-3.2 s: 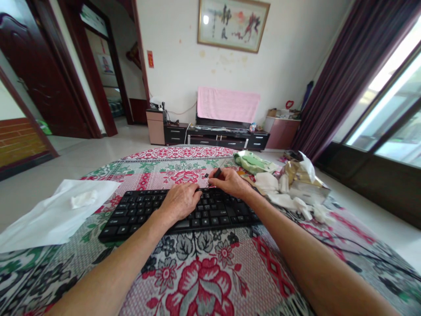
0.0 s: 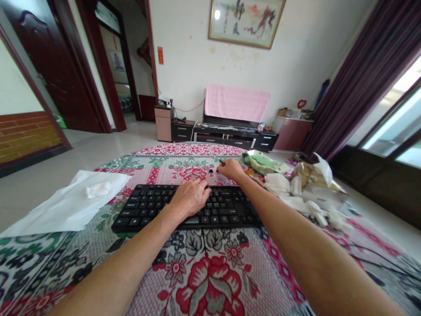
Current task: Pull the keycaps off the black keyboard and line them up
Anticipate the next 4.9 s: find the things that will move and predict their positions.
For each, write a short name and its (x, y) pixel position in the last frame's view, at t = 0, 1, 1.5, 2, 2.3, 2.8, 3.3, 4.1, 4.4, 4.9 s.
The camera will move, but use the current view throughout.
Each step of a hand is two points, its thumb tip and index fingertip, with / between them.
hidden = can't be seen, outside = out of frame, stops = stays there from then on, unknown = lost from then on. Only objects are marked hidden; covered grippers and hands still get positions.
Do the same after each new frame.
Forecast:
small black-handled screwdriver: (222, 162) (219, 162) (235, 162) (218, 172) (217, 175) (215, 174) (220, 171) (216, 160) stops
black keycap: hidden hidden hidden hidden hidden hidden (212, 184) (210, 169) (209, 172) hidden
left hand: (210, 189)/(207, 188) (210, 189)/(207, 188) (206, 190)/(203, 186) (200, 192)/(200, 187) stops
right hand: (220, 168)/(221, 169) (215, 165)/(217, 166) (230, 162)/(225, 169) (212, 178)/(212, 178) (212, 181)/(211, 180) (210, 180)/(211, 181) (213, 177)/(213, 179) (211, 163)/(211, 164) (211, 166)/(210, 165) (207, 165)/(206, 165)

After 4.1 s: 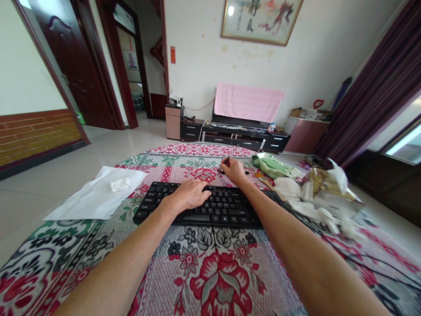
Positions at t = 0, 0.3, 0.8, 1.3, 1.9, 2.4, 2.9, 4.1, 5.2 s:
small black-handled screwdriver: (226, 162) (225, 164) (224, 161) (223, 171) (219, 176) (219, 174) (224, 170) (223, 162) (215, 174)
black keycap: hidden hidden hidden hidden hidden hidden (213, 183) (217, 173) hidden
left hand: (210, 192)/(209, 187) (210, 192)/(209, 187) (209, 192)/(210, 186) (206, 193)/(208, 187) (207, 193)/(211, 186) (207, 193)/(211, 187) (207, 193)/(209, 185) (207, 193)/(210, 187) (198, 189)/(200, 189)
right hand: (222, 164)/(222, 165) (221, 167)/(220, 166) (218, 166)/(217, 166) (214, 176)/(214, 175) (212, 181)/(212, 181) (212, 179)/(213, 180) (217, 173)/(217, 174) (218, 164)/(218, 164) (208, 179)/(208, 180)

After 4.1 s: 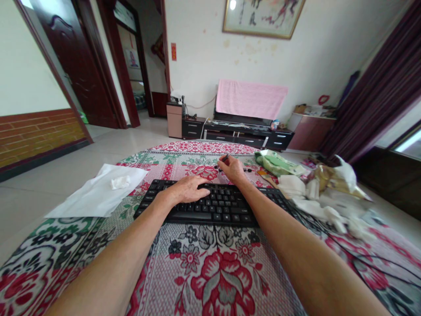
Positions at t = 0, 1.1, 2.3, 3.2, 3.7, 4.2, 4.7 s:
small black-handled screwdriver: (225, 160) (216, 172) (227, 160) (218, 161) (225, 155) (221, 158) (221, 157)
left hand: (208, 191)/(211, 185) (199, 187)/(201, 187) stops
right hand: (220, 162)/(220, 162) (209, 176)/(210, 177) (219, 162)/(219, 164) (213, 163)/(214, 163) (221, 157)/(221, 157) (218, 161)/(217, 160) (218, 162)/(218, 161)

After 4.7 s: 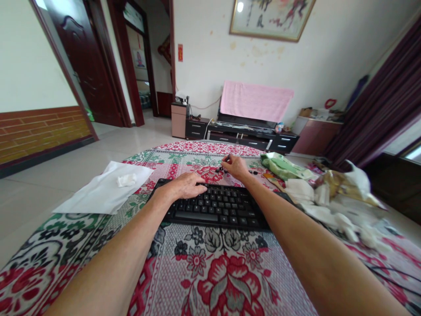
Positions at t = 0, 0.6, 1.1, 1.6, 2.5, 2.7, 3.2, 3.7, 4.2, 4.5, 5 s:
small black-handled screwdriver: (227, 159) (228, 160) (227, 161) (215, 173) (226, 163) (223, 155) (220, 159) (220, 157) (212, 169) (209, 172) (210, 169)
black keycap: hidden hidden hidden hidden (213, 174) (213, 164) (214, 170) (213, 170) hidden hidden hidden
left hand: (205, 188)/(204, 189) (205, 188)/(205, 189) (199, 186)/(202, 188) (193, 184)/(199, 186) stops
right hand: (224, 163)/(223, 162) (225, 165)/(224, 164) (219, 164)/(220, 165) (208, 178)/(208, 178) (217, 165)/(217, 167) (218, 158)/(218, 160) (215, 163)/(216, 163) (214, 162)/(215, 163) (204, 176)/(204, 175) stops

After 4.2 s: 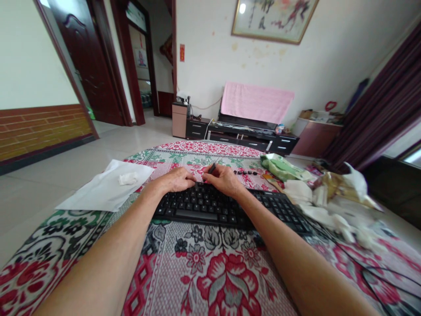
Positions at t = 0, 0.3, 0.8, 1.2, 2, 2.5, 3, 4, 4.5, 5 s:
small black-handled screwdriver: (212, 169) (209, 172) (210, 168) (220, 154) (213, 159) (214, 155) (208, 166) (206, 165) (208, 154) (208, 157)
black keycap: hidden hidden (203, 182) (209, 164) (207, 168) (219, 171) stops
black keycap: hidden hidden hidden hidden hidden hidden hidden (192, 179) (202, 165) (202, 167)
left hand: (192, 184)/(196, 187) (193, 183)/(197, 185) (192, 184)/(197, 187) (192, 184)/(197, 187) (192, 184)/(197, 187) (191, 184)/(197, 186) (185, 184)/(190, 186) stops
right hand: (204, 175)/(204, 175) (202, 177)/(203, 177) (204, 174)/(204, 176) (213, 158)/(213, 159) (208, 162)/(209, 162) (209, 159)/(209, 160) (199, 172)/(200, 172) (198, 169)/(197, 171) (204, 156)/(205, 157) (204, 159)/(204, 159)

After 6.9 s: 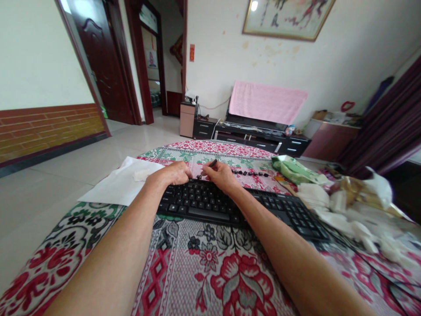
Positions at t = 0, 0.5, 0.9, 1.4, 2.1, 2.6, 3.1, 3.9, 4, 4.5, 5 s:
small black-handled screwdriver: (212, 164) (217, 153) (216, 155) (216, 154) (200, 168) (202, 164) (214, 153) (211, 156) (210, 155) (197, 164) (193, 169)
black keycap: (199, 177) (210, 164) (209, 165) (220, 169) stops
black keycap: hidden hidden hidden hidden hidden (192, 179) (205, 163) stops
left hand: (185, 182)/(193, 184) (185, 181)/(193, 183) (184, 182)/(193, 185) (184, 182)/(193, 182) (182, 181)/(190, 182) (183, 182)/(191, 182) (178, 179)/(186, 179) (176, 179)/(182, 178) (177, 179)/(184, 179) (175, 178)/(181, 178) (175, 179)/(180, 177)
right hand: (205, 168)/(204, 168) (213, 156)/(213, 156) (212, 158)/(212, 158) (211, 157)/(211, 157) (193, 173)/(195, 173) (196, 169)/(197, 170) (209, 155)/(210, 156) (206, 159)/(206, 159) (206, 158)/(206, 158) (189, 170)/(189, 171) (188, 174)/(188, 174)

